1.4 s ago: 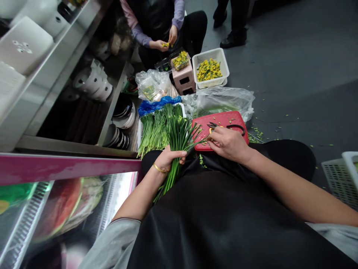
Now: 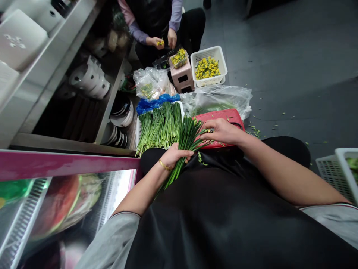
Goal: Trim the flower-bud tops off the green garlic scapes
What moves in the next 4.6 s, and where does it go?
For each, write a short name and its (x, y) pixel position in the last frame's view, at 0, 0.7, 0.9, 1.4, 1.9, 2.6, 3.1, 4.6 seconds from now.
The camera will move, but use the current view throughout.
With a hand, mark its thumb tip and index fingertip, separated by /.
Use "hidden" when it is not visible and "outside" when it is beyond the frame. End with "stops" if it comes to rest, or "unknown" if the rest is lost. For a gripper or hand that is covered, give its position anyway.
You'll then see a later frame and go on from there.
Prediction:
right hand: (201, 138)/(202, 137) (203, 133)/(208, 132) (203, 137)/(207, 139) (215, 118)/(216, 122) (200, 133)/(202, 133) (210, 139)/(209, 139) (229, 113)/(226, 123) (214, 138)/(215, 133)

